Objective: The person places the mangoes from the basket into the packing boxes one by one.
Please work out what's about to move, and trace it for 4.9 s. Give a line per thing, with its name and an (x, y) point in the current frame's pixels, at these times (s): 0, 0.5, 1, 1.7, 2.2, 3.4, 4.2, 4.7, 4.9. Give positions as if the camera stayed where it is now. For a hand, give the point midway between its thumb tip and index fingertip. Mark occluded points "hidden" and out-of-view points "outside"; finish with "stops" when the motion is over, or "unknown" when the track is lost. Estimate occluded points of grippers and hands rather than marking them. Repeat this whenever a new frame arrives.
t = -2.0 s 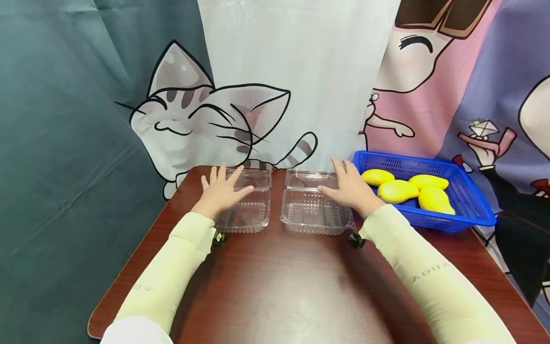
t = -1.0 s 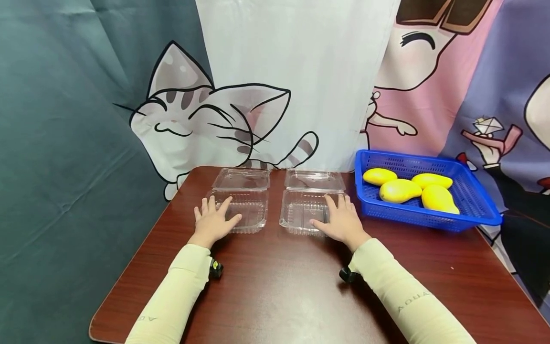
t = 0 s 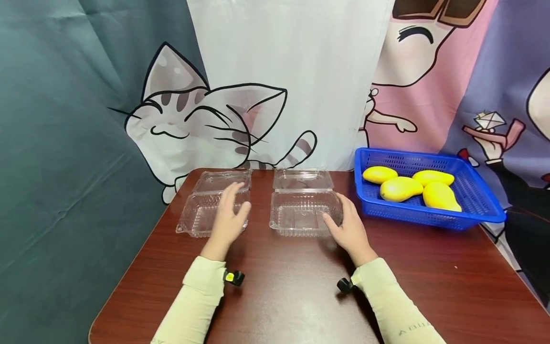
large yellow mango: (400, 188) (400, 188) (400, 188) (400, 188) (397, 189) (400, 182) (400, 166) (363, 170) (348, 181)
left hand: (244, 194) (276, 210) (277, 215) stops
right hand: (330, 205) (330, 213) (330, 213) (367, 175) (386, 181) (394, 181) (410, 165) (375, 171) (359, 181)

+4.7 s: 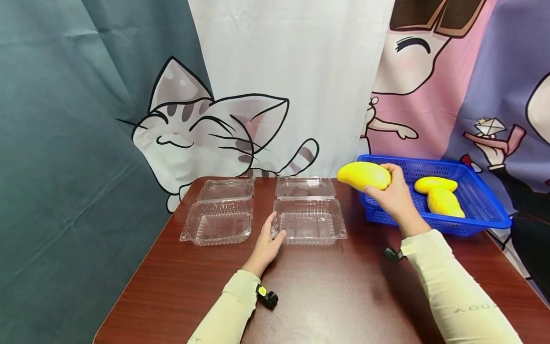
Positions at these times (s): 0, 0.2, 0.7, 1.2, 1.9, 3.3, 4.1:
large yellow mango: (364, 176) (350, 186) (323, 210) (318, 215) (312, 217) (315, 221) (315, 221)
right hand: (377, 177) (361, 187) (329, 211) (324, 217) (321, 221) (363, 180) (383, 182)

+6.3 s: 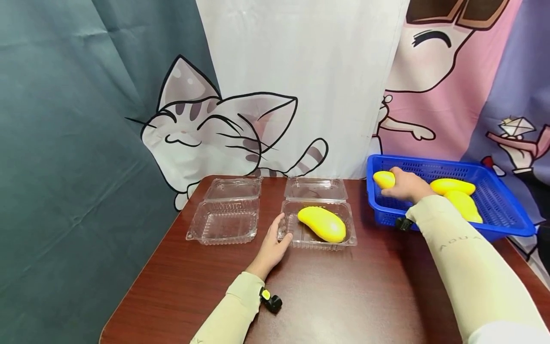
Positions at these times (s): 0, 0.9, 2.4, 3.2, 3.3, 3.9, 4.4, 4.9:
clear plastic clamshell box: (317, 213) (316, 214) (318, 212) (317, 212) (317, 213) (315, 216) (315, 224) (313, 220)
large yellow mango: (322, 224) (322, 224) (322, 224) (322, 224) (322, 224) (322, 229) (326, 239) (326, 240)
small yellow mango: (387, 180) (333, 178) (297, 224) (302, 231) (303, 231) (301, 234) (303, 246) (299, 247)
left hand: (286, 224) (287, 225) (286, 224) (286, 224) (286, 224) (280, 226) (278, 222) (275, 221)
right hand: (386, 181) (329, 181) (293, 223) (294, 217) (300, 207) (343, 198) (346, 211) (344, 212)

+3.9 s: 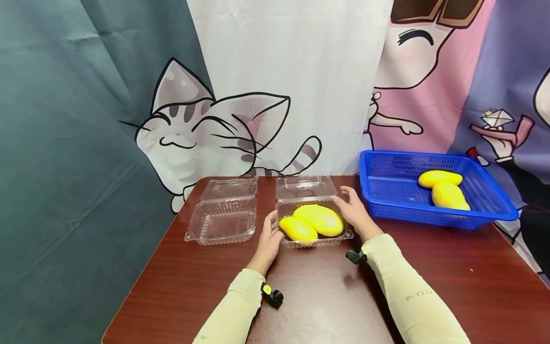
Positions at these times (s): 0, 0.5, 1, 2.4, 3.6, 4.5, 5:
clear plastic clamshell box: (311, 211) (311, 220) (310, 216) (310, 223) (310, 225) (305, 211) (306, 211)
large yellow mango: (320, 219) (323, 229) (323, 230) (320, 230) (318, 228) (315, 209) (316, 209)
small yellow mango: (298, 229) (300, 241) (297, 242) (296, 243) (296, 239) (293, 220) (293, 221)
left hand: (278, 223) (275, 219) (272, 218) (270, 216) (270, 207) (272, 210) (272, 214)
right hand: (337, 193) (341, 206) (339, 207) (343, 194) (343, 199) (338, 198) (338, 204)

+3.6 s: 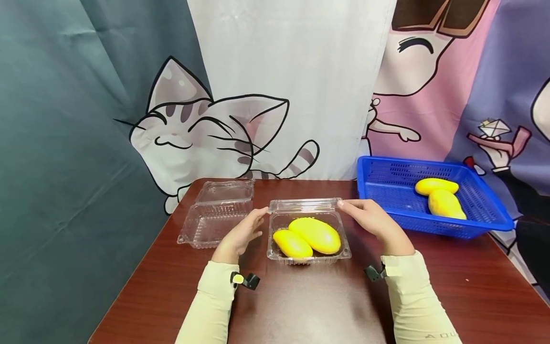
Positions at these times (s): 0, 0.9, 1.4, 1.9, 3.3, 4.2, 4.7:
clear plastic clamshell box: (307, 230) (302, 215) (302, 216) (303, 215) (309, 207) stops
large yellow mango: (315, 235) (311, 215) (311, 216) (312, 216) (318, 207) stops
small yellow mango: (292, 244) (289, 225) (289, 225) (290, 225) (298, 216) stops
left hand: (266, 211) (267, 213) (268, 218) (268, 220) (277, 216) stops
right hand: (340, 204) (335, 203) (335, 210) (336, 214) (344, 213) stops

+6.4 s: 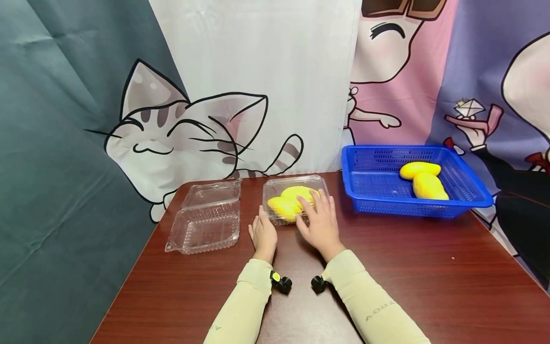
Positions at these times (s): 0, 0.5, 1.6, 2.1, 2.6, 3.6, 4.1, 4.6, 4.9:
clear plastic clamshell box: (207, 216) (207, 216) (207, 216) (207, 216) (207, 216) (207, 216) (207, 216) (214, 215) (221, 215)
clear plastic clamshell box: (296, 200) (299, 198) (306, 195) (305, 195) (309, 192) (316, 183) stops
large yellow mango: (302, 198) (305, 196) (312, 193) (312, 193) (315, 190) (324, 183) stops
small yellow mango: (284, 208) (285, 207) (292, 203) (292, 202) (295, 199) (305, 189) stops
left hand: (261, 210) (259, 211) (271, 204) (272, 202) (276, 202) (247, 208) (159, 213) (173, 219) (184, 225)
right hand: (299, 207) (294, 211) (300, 208) (300, 208) (305, 203) (315, 204) (312, 212) stops

